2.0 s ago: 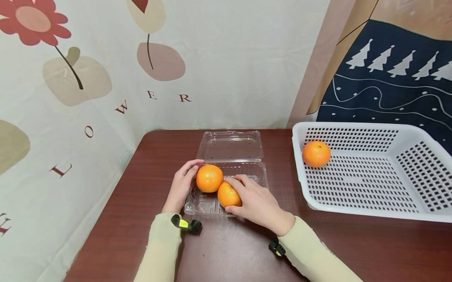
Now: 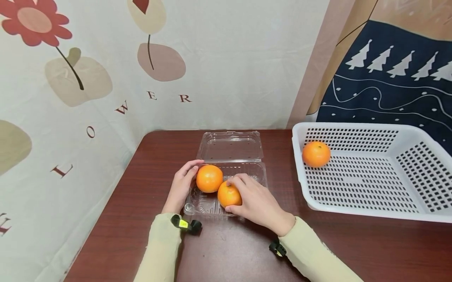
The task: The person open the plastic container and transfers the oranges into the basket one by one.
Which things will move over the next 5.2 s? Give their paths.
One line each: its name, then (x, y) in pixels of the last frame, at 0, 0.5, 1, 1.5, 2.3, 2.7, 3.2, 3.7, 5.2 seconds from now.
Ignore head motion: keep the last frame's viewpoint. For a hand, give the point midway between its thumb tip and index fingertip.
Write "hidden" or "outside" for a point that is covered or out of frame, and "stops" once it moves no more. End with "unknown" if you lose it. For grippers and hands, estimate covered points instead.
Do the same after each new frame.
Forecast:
orange: (231, 195) (231, 194) (233, 192) (233, 191) (236, 185) (239, 181) (243, 178) (247, 173) (260, 160)
right hand: (220, 199) (221, 195) (222, 194) (223, 193) (226, 187) (229, 183) (233, 180) (237, 176) (252, 163)

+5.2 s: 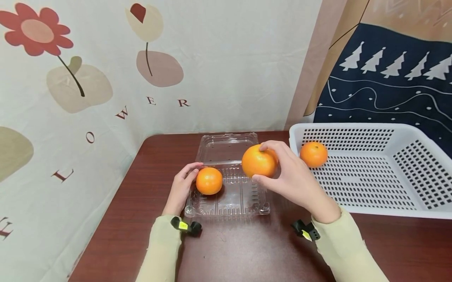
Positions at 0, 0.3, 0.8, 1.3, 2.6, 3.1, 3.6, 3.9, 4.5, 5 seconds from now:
orange: (259, 162) (263, 160) (268, 157) (274, 155) (292, 147) (300, 144) (305, 142) (306, 143) (309, 144) (315, 142)
right hand: (251, 165) (254, 163) (260, 160) (265, 157) (285, 148) (294, 145) (299, 141) (302, 141) (304, 140) (309, 137)

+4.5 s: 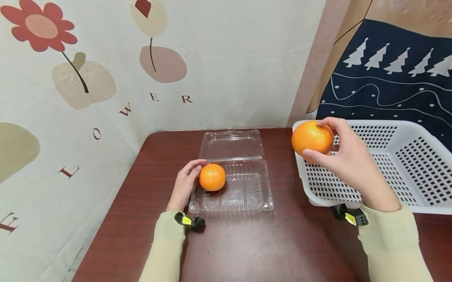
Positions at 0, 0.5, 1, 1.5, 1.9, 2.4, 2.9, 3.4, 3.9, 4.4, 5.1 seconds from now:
orange: (313, 140) (319, 138) (322, 137) (325, 136) (328, 134) (331, 129) (340, 125) (344, 126) (348, 129) (347, 130) (347, 134)
right hand: (307, 137) (312, 134) (312, 131) (316, 130) (318, 129) (323, 123) (333, 117) (338, 117) (342, 120) (341, 122) (340, 126)

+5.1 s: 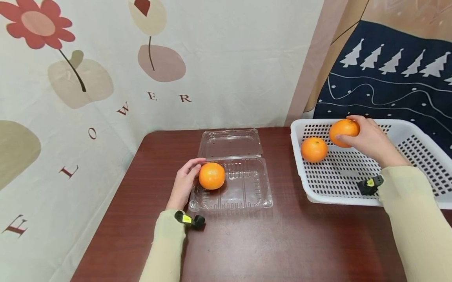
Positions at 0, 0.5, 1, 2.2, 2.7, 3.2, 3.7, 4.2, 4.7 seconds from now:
orange: (344, 133) (344, 138) (343, 141) (342, 147) (342, 149) stops
right hand: (338, 125) (336, 130) (336, 134) (334, 143) (334, 145) (334, 145) (331, 144) (331, 143) (332, 139)

